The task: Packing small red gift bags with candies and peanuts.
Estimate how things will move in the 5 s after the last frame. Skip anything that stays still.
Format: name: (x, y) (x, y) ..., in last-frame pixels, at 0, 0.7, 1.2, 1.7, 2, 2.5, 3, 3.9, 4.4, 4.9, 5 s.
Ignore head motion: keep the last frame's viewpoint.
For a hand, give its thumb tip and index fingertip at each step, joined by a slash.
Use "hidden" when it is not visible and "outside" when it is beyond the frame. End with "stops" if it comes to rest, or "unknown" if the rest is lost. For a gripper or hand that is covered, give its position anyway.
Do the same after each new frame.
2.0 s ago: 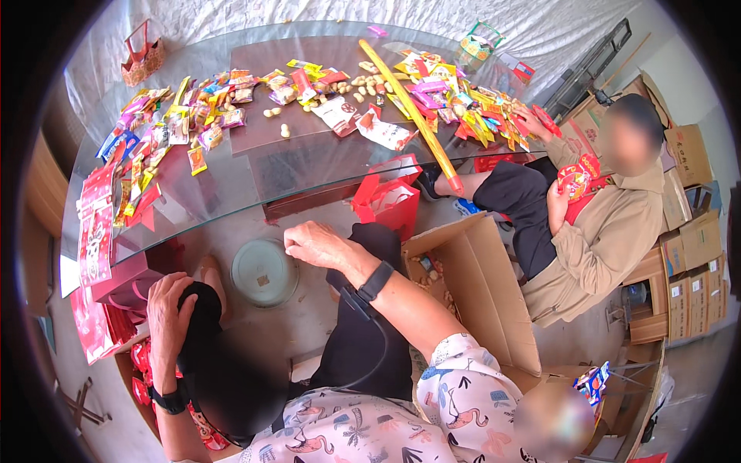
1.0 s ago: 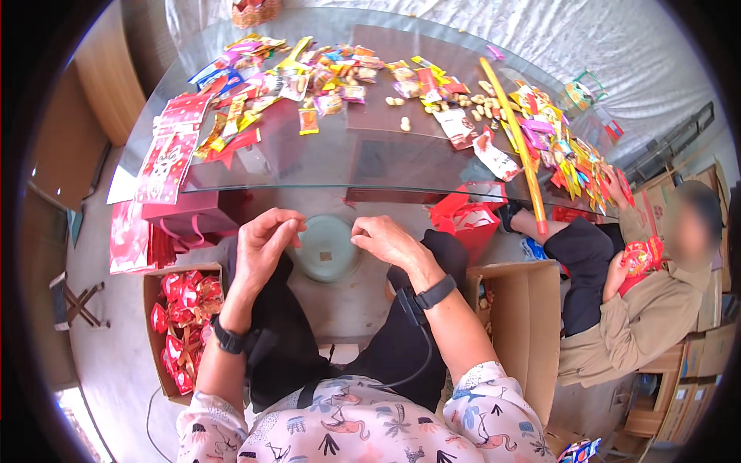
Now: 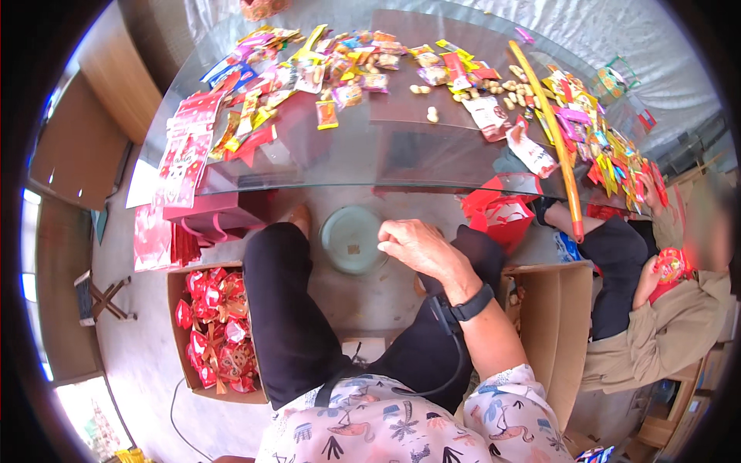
large open cardboard box: (544, 326) (544, 326) (544, 326) (544, 326) (544, 326) (544, 326) (544, 326) (532, 350) (526, 340) (508, 325) (504, 326)
left hand: (257, 440)/(261, 444) (387, 225)/(397, 213) (361, 238)/(362, 226) (335, 227)/(336, 224) (348, 235)/(347, 226) (358, 239)/(349, 230) (363, 234)/(358, 224) (381, 215)/(391, 207) (450, 311)/(486, 297) (448, 343)/(488, 331) (447, 345)/(480, 334)
right hand: (382, 245)/(387, 238) (372, 234)/(379, 232) (368, 232)/(368, 227) (335, 228)/(332, 226) (354, 227)/(351, 227) (363, 229)/(362, 229) (367, 228)/(370, 221) (470, 313)/(470, 288) (459, 318)/(456, 298) (475, 316)/(473, 312) (467, 333)/(469, 325)

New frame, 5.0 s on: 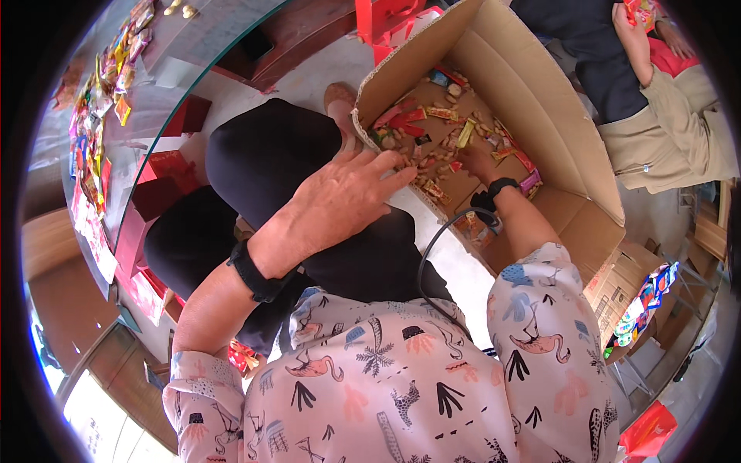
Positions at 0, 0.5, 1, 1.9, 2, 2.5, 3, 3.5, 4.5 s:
large open cardboard box: (486, 139) (469, 152) (481, 148) (479, 145) (478, 145) (482, 149) (481, 148) (481, 148) (489, 141)
handful of green, pink and red candies: hidden hidden hidden hidden hidden hidden hidden (420, 147) (446, 130)
left hand: (380, 207)/(412, 172) (364, 225)/(369, 210) (374, 218)/(381, 203) (375, 212)/(393, 192) (374, 212)/(392, 192) (376, 211)/(394, 191) (379, 211)/(395, 189) (378, 207)/(397, 181) (387, 200)/(395, 189)
right hand: (453, 164)/(453, 154) (434, 162)/(438, 149) (432, 124)/(438, 107) (400, 127)/(397, 115) (395, 128)/(391, 112) (390, 152)/(388, 120) (387, 147)/(382, 130) (385, 145)/(382, 131) (437, 132)/(434, 124)

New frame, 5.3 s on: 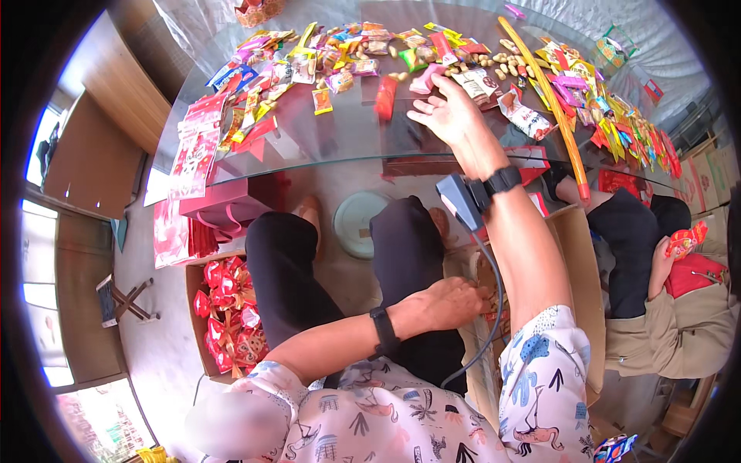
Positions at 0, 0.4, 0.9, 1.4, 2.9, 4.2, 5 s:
large open cardboard box: (550, 289) (527, 305) (534, 295) (528, 283) (525, 283) (529, 297) (531, 313)
handful of red, blue and clear-wrapped snacks: hidden hidden hidden hidden hidden (455, 305) (477, 317)
right hand: (431, 72)/(419, 78) (568, 207)/(548, 213) (471, 289)/(481, 276) (449, 291)/(458, 275) (449, 288)/(449, 284) (455, 302)/(448, 304) (472, 311)/(466, 307)

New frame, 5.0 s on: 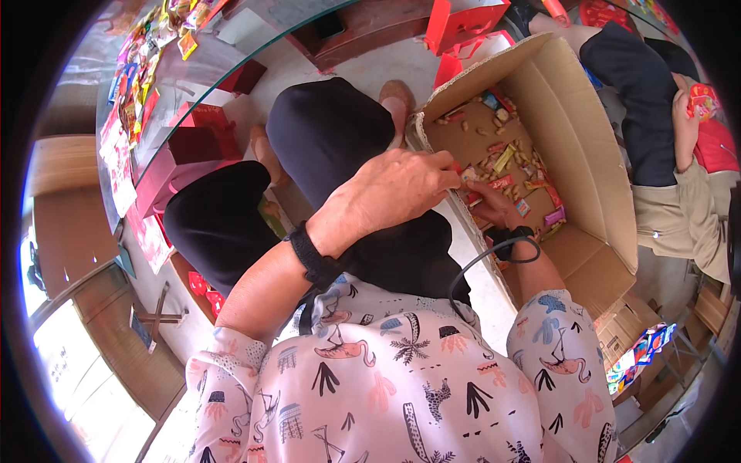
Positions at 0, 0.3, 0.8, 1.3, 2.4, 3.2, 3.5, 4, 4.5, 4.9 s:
large open cardboard box: (527, 179) (532, 180) (525, 191) (517, 190) (524, 151) (519, 142) stops
handful of red, blue and clear-wrapped snacks: (475, 191) (486, 171) (437, 12) outside stops
right hand: (465, 185)/(459, 182) (495, 170)/(481, 161) outside outside (479, 172)/(486, 160) (467, 182)/(474, 169) (466, 179)/(468, 172) (466, 175)/(476, 161) (440, 178)/(440, 166) (448, 197)/(447, 184)

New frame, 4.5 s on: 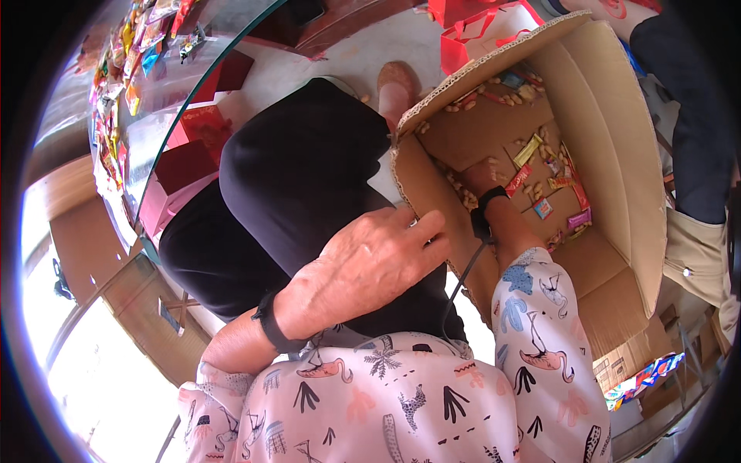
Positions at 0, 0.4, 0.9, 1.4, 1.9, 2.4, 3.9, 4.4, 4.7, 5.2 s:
large open cardboard box: (533, 174) (532, 175) (527, 181) (530, 182) (532, 191) (532, 196) (525, 224) (537, 240) (524, 253) (525, 254)
handful of peanuts and candy: hidden hidden (464, 212) (464, 212) (464, 212) (470, 211) (476, 211) (518, 181) (470, 17) outside
left hand: (410, 255)/(427, 245) (413, 255)/(429, 246) (411, 255)/(423, 246) (412, 253)/(426, 246) (411, 249)/(425, 242) (416, 247)/(425, 243) (420, 240)/(419, 237) (424, 235)/(426, 235) (426, 227)/(428, 227) (425, 228)/(425, 228)
right hand: (454, 167)/(455, 152) (462, 189)/(462, 174) (472, 188)/(474, 170) (458, 182)/(448, 167) (488, 182)/(497, 162) (468, 208)/(473, 187) (463, 201)/(461, 181) (534, 167)/(533, 130) (531, 27)/outside unknown

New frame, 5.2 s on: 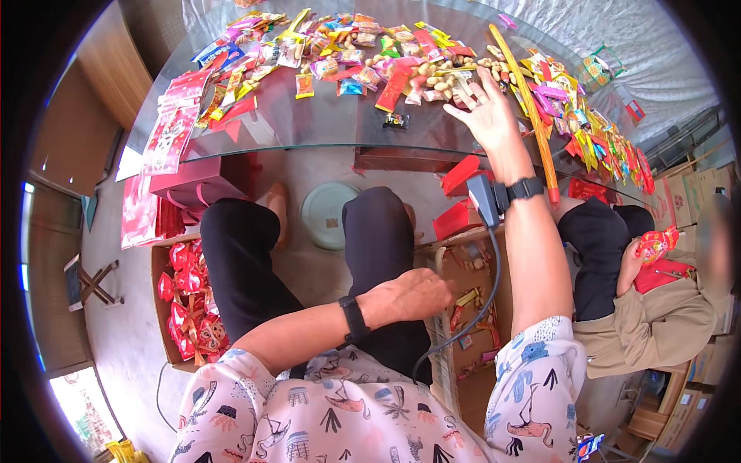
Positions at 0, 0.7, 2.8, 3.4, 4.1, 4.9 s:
large open cardboard box: (492, 318) (498, 312) (493, 300) stops
right hand: (487, 75)/(475, 68) (514, 297)/(506, 296) (408, 338)/(414, 329) (406, 326)/(408, 325) (402, 327)/(405, 322) (402, 321)/(404, 322)

